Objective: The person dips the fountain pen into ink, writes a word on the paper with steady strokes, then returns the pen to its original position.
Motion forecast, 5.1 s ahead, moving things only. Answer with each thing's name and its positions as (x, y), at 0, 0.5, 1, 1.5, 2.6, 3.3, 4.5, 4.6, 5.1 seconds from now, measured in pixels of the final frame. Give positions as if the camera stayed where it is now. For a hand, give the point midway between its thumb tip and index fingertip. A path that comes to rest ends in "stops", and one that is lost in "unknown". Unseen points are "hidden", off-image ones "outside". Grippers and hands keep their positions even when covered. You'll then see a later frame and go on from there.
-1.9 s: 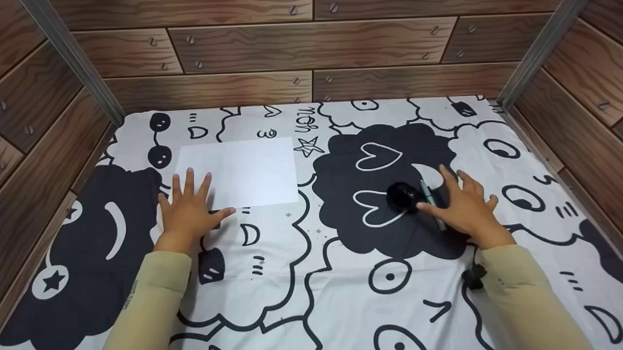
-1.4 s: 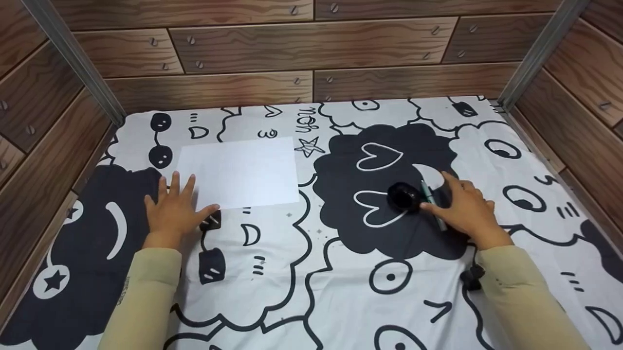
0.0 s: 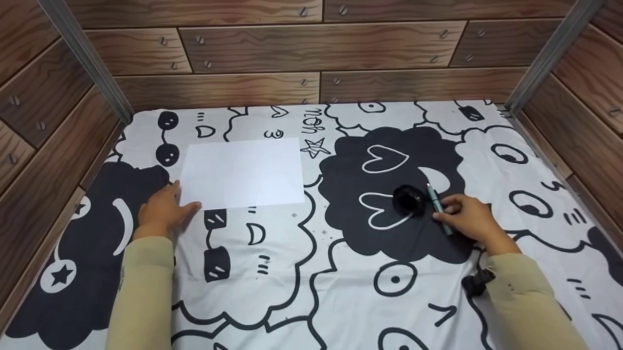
white sheet of paper: (242, 173) (242, 173) (242, 173) (242, 173) (245, 172) (261, 172) (298, 182) (300, 183) (312, 189)
green fountain pen: (438, 207) (439, 208) (438, 209) (439, 211) (444, 207) (447, 192) (459, 187) (460, 189) (462, 192)
left hand: (201, 196) (199, 199) (198, 199) (198, 201) (200, 201) (212, 199) (247, 204) (250, 205) (259, 212)
right hand: (442, 213) (442, 215) (442, 216) (443, 216) (447, 212) (453, 199) (461, 189) (461, 191) (454, 190)

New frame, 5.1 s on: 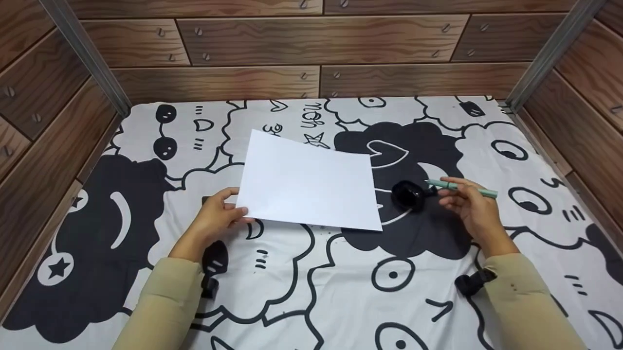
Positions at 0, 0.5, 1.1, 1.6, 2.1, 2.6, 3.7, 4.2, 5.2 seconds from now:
white sheet of paper: (311, 184) (314, 191) (318, 197) stops
green fountain pen: (461, 188) (459, 188) (443, 190) (438, 190) (436, 192) (435, 192) stops
left hand: (258, 206) (263, 213) (268, 222) (268, 225) (262, 225) (260, 222) unknown
right hand: (453, 186) (441, 187) (429, 193) (426, 194) (425, 196) (423, 197) stops

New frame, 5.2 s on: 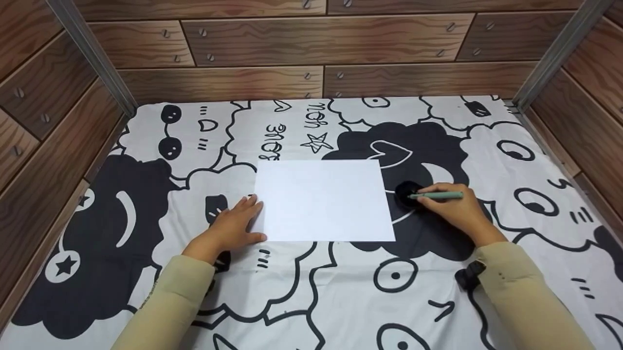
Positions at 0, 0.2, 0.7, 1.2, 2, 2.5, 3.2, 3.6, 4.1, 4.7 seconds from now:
green fountain pen: (435, 195) (435, 195) (438, 194) (431, 185) (388, 170) (361, 170) (342, 171) (331, 174) (326, 179) (328, 179)
right hand: (424, 200) (424, 200) (425, 198) (419, 187) (379, 175) (355, 174) (337, 177) (327, 182) (323, 187) (325, 188)

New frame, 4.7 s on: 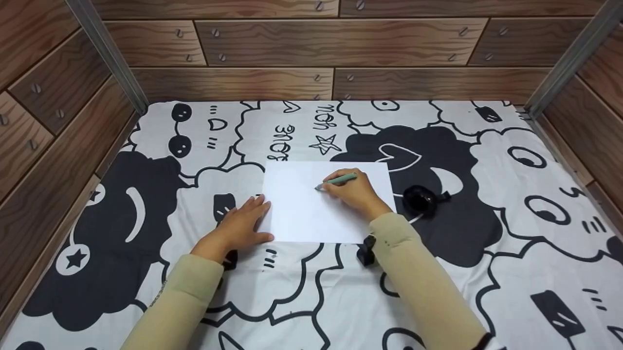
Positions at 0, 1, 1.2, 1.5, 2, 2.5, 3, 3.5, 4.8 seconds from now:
green fountain pen: (336, 181) (359, 180) (362, 180) (368, 180) (371, 179) (365, 171) (356, 171) (355, 172) (351, 184)
right hand: (333, 190) (355, 189) (358, 189) (364, 189) (367, 188) (360, 179) (353, 178) (351, 180) (347, 193)

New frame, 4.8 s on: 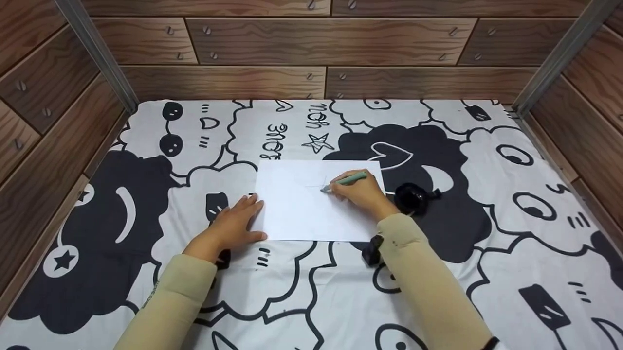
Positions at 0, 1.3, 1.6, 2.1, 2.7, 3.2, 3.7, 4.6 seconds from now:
green fountain pen: (344, 182) (326, 192) (333, 183) (345, 178) (345, 180) (349, 184) (352, 189) (360, 196)
right hand: (340, 191) (322, 202) (327, 191) (340, 185) (343, 187) (345, 193) (348, 198) (355, 205)

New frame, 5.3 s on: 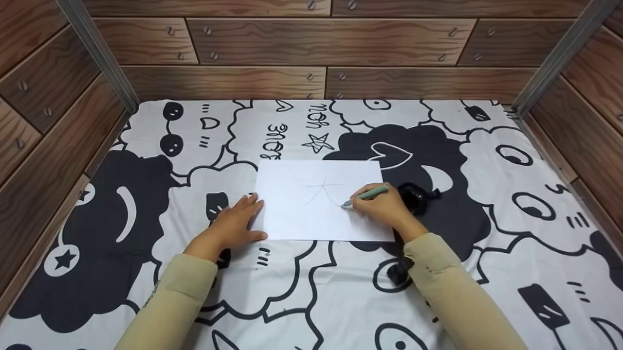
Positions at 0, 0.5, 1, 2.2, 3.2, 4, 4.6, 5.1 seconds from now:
green fountain pen: (365, 196) (369, 190) (376, 183) (409, 177) (450, 181) (461, 184) (454, 192) (448, 199)
right hand: (360, 205) (362, 194) (368, 185) (399, 175) (437, 178) (449, 180) (456, 182) (448, 194)

